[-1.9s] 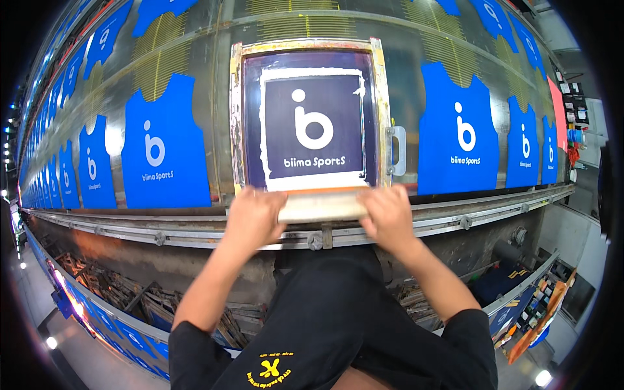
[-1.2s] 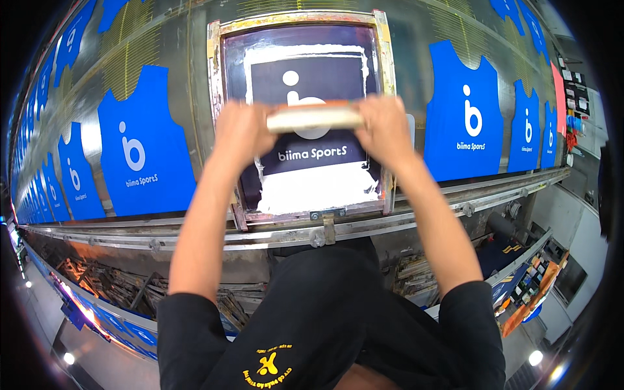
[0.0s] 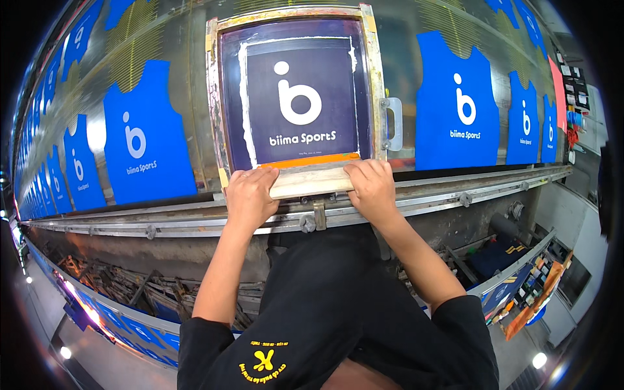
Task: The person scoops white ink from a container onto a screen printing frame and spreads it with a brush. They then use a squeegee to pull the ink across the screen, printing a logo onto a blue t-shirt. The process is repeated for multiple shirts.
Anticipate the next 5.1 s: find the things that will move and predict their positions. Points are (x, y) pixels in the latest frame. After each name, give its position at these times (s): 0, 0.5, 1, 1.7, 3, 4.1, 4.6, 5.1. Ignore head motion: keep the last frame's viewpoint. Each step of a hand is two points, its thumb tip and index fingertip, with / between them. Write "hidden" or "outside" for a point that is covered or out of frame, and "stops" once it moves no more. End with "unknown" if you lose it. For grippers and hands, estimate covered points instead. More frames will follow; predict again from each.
wooden squeegee with orange blade: (311, 178) (316, 160) (304, 48) (310, 174) (148, 190) (147, 134) (156, 219) (139, 90)
screen printing frame with logo stencil: (297, 104) (297, 104) (300, 109) (300, 105) (140, 140) (146, 142) stops
left hand: (274, 188)/(277, 167) (301, 181)/(275, 164) (288, 62)/(269, 49) (285, 187)/(298, 163) (132, 204)/(134, 187) (135, 148)/(134, 137) (145, 226)/(139, 208) (125, 108)/(125, 104)
right hand: (351, 179)/(347, 166) (334, 171)/(348, 158) (396, 100)/(398, 102) (396, 84)/(393, 85) (196, 121)/(205, 113) (168, 135)/(161, 126) (182, 223)/(169, 212) (156, 92)/(162, 81)

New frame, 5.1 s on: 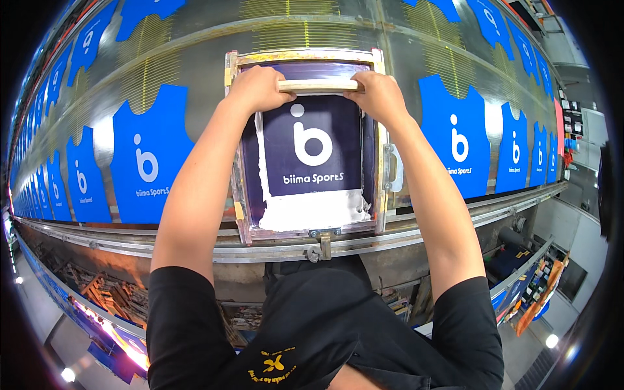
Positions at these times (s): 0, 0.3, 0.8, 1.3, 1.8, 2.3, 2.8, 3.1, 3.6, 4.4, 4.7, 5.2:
wooden squeegee with orange blade: (318, 87) (317, 145) (319, 124) (317, 168) (326, 202) (322, 145) (319, 89) (316, 157) (259, 223) (153, 193) (149, 135) (150, 120)
screen printing frame with logo stencil: (311, 148) (311, 148) (311, 148) (311, 148) (311, 148) (311, 148) (312, 147) (312, 147) (249, 152) (169, 158) (173, 163) (161, 165)
left hand: (292, 101)/(282, 94) (285, 156)/(283, 141) (291, 136)/(285, 127) (282, 179)/(283, 162) (311, 212)/(294, 203) (309, 162)/(287, 144) (299, 100)/(301, 87) (296, 173)/(301, 155) (235, 232)/(245, 212) (135, 201)/(141, 188) (134, 145)/(141, 134) (139, 131)/(136, 127)
right hand: (346, 99)/(356, 91) (354, 152)/(353, 141) (351, 131)/(359, 126) (353, 175)/(351, 163) (344, 209)/(357, 199) (400, 141)/(401, 141) (396, 140)/(396, 142) (401, 134)/(399, 134) (345, 130)/(347, 125) (212, 152)/(222, 148) (216, 154)/(223, 150) (162, 125)/(169, 109)

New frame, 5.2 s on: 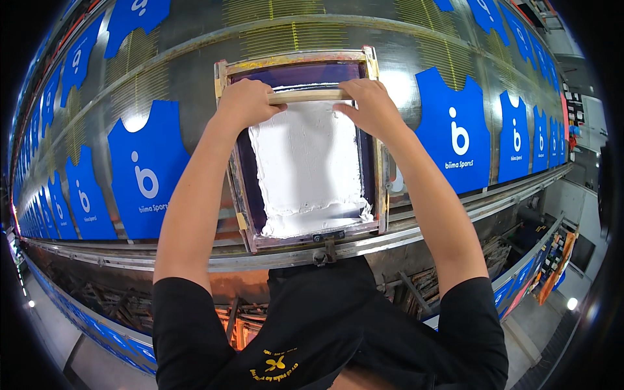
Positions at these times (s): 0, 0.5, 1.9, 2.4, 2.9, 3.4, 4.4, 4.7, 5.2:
wooden squeegee with orange blade: (306, 97) (313, 160) (318, 193) (312, 99) (320, 206) (328, 201) (314, 102) (321, 216) (220, 231)
screen printing frame with logo stencil: (305, 153) (305, 153) (305, 153) (305, 153) (305, 153) (305, 153) (313, 154) (311, 148) (204, 166)
left hand: (282, 109)/(266, 104) (292, 177)/(280, 164) (285, 205)/(285, 186) (286, 117)/(271, 112) (292, 214)/(290, 201) (314, 218)/(295, 205) (306, 117)/(301, 105) (313, 233)/(316, 214) (209, 245)/(211, 228)
right hand: (338, 106)/(346, 89) (349, 165)/(346, 153) (357, 195)/(351, 184) (343, 108)/(351, 100) (358, 205)/(354, 196) (344, 210)/(365, 196) (398, 140)/(396, 141) (399, 130)/(397, 129) (270, 152)/(277, 147)

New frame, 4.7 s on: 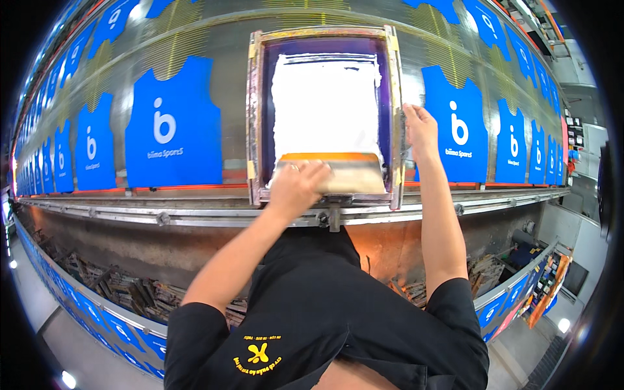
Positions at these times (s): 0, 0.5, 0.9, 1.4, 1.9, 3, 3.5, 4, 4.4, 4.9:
wooden squeegee with orange blade: (330, 175) (226, 182) (170, 187) (143, 193) (153, 194) (175, 84) (173, 113) (171, 201) (167, 117) (171, 136)
screen printing frame with logo stencil: (326, 119) (223, 120) (171, 118) (164, 127) (168, 121) (174, 134) stops
left hand: (319, 193)/(326, 171) (212, 197)/(219, 177) (148, 200)/(154, 181) (134, 199)/(137, 180) (135, 199)/(138, 184) (157, 95)/(155, 90) (158, 123)/(155, 119) (154, 211)/(153, 191) (152, 127)/(149, 123) (153, 143)/(154, 133)
right hand: (405, 107)/(403, 109) (292, 108)/(297, 109) (203, 125)/(213, 120) (183, 130)/(203, 118) (192, 130)/(207, 121) (191, 93)/(208, 71) (190, 113)/(191, 105) (195, 210)/(187, 196) (188, 119)/(188, 110) (193, 139)/(192, 128)

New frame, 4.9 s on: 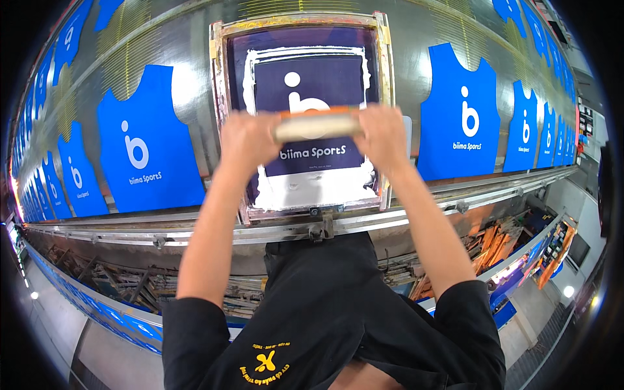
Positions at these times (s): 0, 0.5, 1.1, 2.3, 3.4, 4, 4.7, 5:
wooden squeegee with orange blade: (317, 125) (312, 64) (320, 191) (316, 52) (213, 203) (148, 189) (136, 98) (139, 115)
screen printing frame with logo stencil: (308, 120) (308, 120) (308, 120) (312, 121) (197, 133) (148, 143) (149, 150) (149, 150)
left hand: (279, 133)/(282, 120) (286, 79)/(262, 75) (295, 198)/(287, 186) (294, 64)/(284, 54) (191, 215)/(199, 195) (127, 201)/(133, 185) (122, 118)/(121, 109) (128, 127)/(124, 123)
right hand: (354, 131)/(357, 118) (342, 71)/(356, 65) (354, 194)/(355, 184) (401, 114)/(399, 115) (279, 108)/(286, 106) (198, 134)/(207, 128) (140, 104)/(148, 81) (153, 112)/(156, 103)

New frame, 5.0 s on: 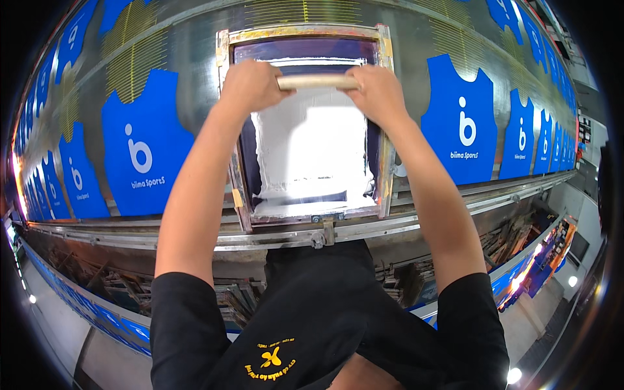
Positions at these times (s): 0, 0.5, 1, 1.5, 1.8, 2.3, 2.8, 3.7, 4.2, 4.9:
wooden squeegee with orange blade: (316, 83) (318, 209) (320, 87) (319, 158) (319, 176) (320, 107) (332, 185) (319, 63) (319, 140) (197, 203)
screen printing frame with logo stencil: (309, 129) (309, 129) (309, 129) (309, 129) (309, 129) (309, 129) (309, 129) (315, 127) (317, 127) (188, 135)
left hand: (291, 93)/(273, 87) (284, 224)/(288, 198) (292, 100)/(276, 95) (279, 171)/(285, 150) (285, 189)/(283, 170) (290, 117)/(283, 103) (309, 199)/(293, 189) (291, 80)/(283, 66) (300, 154)/(304, 135) (182, 217)/(185, 201)
right hand: (344, 86)/(349, 78) (351, 218)/(348, 203) (353, 97)/(358, 88) (357, 164)/(355, 155) (354, 179)/(354, 167) (352, 117)/(356, 106) (351, 195)/(365, 184) (404, 123)/(403, 124) (408, 115)/(403, 114) (259, 125)/(266, 121)

